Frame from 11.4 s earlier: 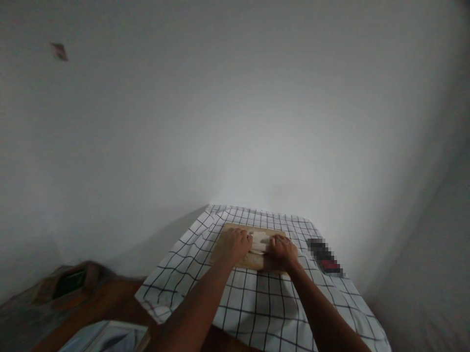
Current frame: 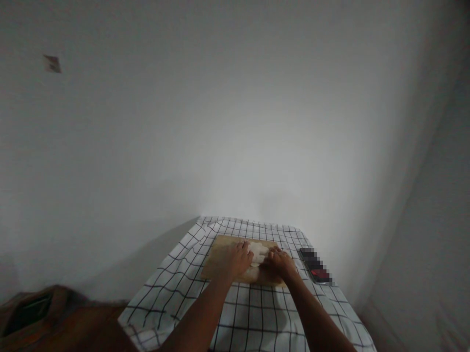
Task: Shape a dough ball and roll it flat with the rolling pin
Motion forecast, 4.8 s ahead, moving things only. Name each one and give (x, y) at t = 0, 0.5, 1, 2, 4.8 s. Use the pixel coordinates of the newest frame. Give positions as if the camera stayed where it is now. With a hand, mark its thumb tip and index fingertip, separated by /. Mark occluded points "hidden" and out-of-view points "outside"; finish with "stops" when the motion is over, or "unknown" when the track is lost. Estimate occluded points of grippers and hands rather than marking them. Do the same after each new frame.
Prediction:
wooden rolling pin: (259, 258) (259, 261) (259, 257) (257, 244) (256, 255)
left hand: (250, 252)/(249, 244) (250, 256)/(249, 248) (251, 249)/(250, 248) (254, 224)/(247, 231) (246, 246)/(245, 245)
right hand: (272, 256)/(268, 254) (270, 260)/(269, 259) (273, 251)/(271, 251) (268, 229)/(270, 234) (270, 249)/(270, 251)

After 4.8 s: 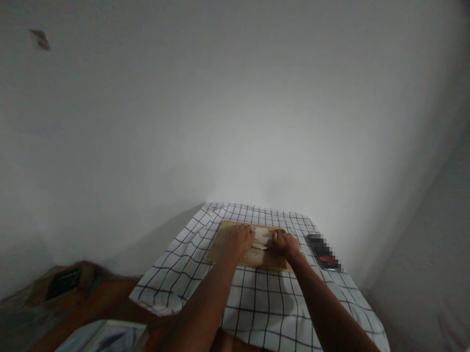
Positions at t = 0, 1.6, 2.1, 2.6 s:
wooden rolling pin: (261, 240) (261, 228) stops
left hand: (252, 231)/(250, 230) (253, 216)/(249, 218) (251, 219)/(249, 219) (250, 225)/(249, 224)

